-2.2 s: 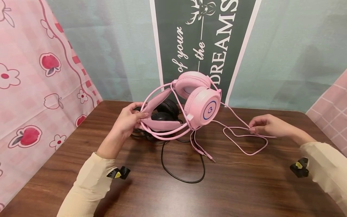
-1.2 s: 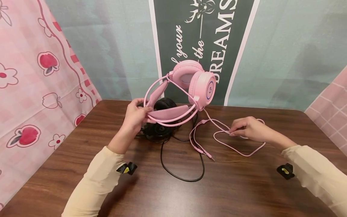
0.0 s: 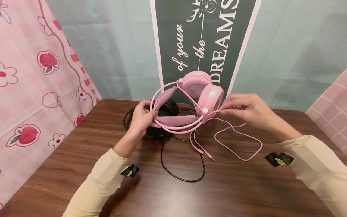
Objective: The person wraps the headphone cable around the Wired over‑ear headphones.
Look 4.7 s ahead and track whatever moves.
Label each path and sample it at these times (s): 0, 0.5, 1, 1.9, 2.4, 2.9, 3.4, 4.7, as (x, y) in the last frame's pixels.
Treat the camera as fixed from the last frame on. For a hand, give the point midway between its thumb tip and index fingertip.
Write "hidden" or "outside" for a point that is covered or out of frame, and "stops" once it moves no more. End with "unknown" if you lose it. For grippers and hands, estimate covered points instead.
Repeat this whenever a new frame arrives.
pink wired over-ear headphones: (188, 104) (190, 108) (192, 114) (195, 118) (198, 123) (200, 125) (201, 128) (209, 135)
left hand: (159, 108) (161, 110) (163, 112) (164, 115) (165, 119) (167, 120) (168, 121) (177, 123)
right hand: (227, 113) (222, 110) (224, 112) (235, 96) (241, 88) (243, 91) (245, 88) (232, 94)

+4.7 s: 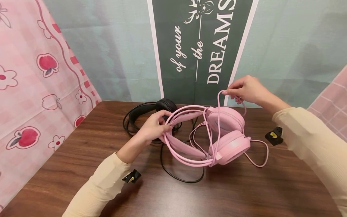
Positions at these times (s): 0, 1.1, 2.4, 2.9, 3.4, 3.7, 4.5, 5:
pink wired over-ear headphones: (208, 135) (211, 138) (203, 129) (198, 121) (193, 115) (194, 113) (187, 104) (184, 102)
left hand: (176, 123) (177, 122) (168, 119) (162, 117) (158, 115) (158, 114) (152, 111) (150, 110)
right hand: (230, 95) (228, 103) (244, 113) (247, 122) (252, 122) (254, 121) (258, 122) (259, 119)

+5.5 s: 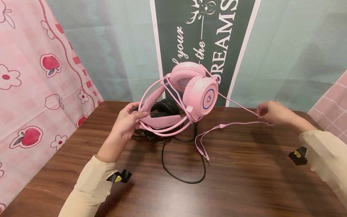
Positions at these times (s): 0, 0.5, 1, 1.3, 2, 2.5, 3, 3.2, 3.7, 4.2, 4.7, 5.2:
pink wired over-ear headphones: (182, 99) (180, 98) (176, 95) (173, 94) (167, 91) (167, 91) (167, 89) (167, 88) (165, 85) (166, 83) (162, 86) (162, 87)
left hand: (148, 109) (147, 109) (145, 108) (142, 108) (137, 107) stops
right hand: (264, 119) (268, 118) (270, 122) (270, 120) (272, 117) (279, 113) (286, 104) (286, 104) (293, 94) (298, 89) (269, 111) (255, 116)

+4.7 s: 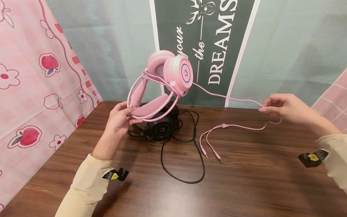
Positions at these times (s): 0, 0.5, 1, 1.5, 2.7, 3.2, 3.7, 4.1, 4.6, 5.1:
pink wired over-ear headphones: (162, 86) (162, 86) (165, 89) (168, 92) (172, 95) (172, 95) (172, 94) (174, 95) (182, 98) (194, 110)
left hand: (136, 106) (137, 105) (139, 106) (143, 107) (147, 107) (147, 107) (147, 107) (149, 106) (156, 107) (164, 112)
right hand: (268, 110) (255, 115) (247, 119) (244, 121) (233, 128) (238, 125) (237, 121) (234, 121) (228, 109) (234, 96)

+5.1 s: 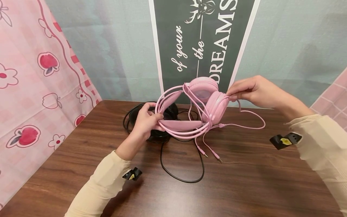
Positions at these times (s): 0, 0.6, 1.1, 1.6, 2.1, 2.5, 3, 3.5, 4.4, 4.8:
pink wired over-ear headphones: (193, 110) (201, 119) (202, 123) (198, 127) (198, 132) (199, 132) (200, 134) (206, 137) (215, 143) (217, 144)
left hand: (164, 111) (170, 120) (170, 121) (167, 123) (168, 125) (168, 126) (169, 127) (175, 128) (183, 130) (184, 129)
right hand: (234, 97) (238, 96) (238, 102) (248, 100) (252, 100) (251, 98) (253, 98) (243, 92) (230, 96) (231, 103)

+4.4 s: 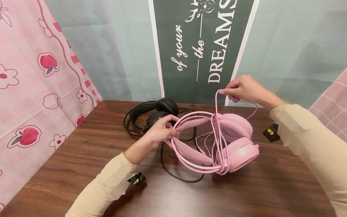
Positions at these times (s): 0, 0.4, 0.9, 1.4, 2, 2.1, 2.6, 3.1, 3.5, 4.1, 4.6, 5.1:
pink wired over-ear headphones: (215, 142) (217, 144) (215, 141) (208, 132) (201, 114) (199, 111) (197, 100) (190, 92) (185, 89) (177, 89) (174, 91) (178, 97)
left hand: (183, 129) (184, 129) (181, 127) (173, 122) (164, 113) (163, 112) (159, 105) (153, 102) (149, 101) (144, 102) (143, 104) (149, 107)
right hand: (230, 95) (231, 102) (234, 106) (243, 106) (249, 99) (250, 98) (250, 85) (252, 86) (252, 96) (253, 111) (249, 114) (242, 123)

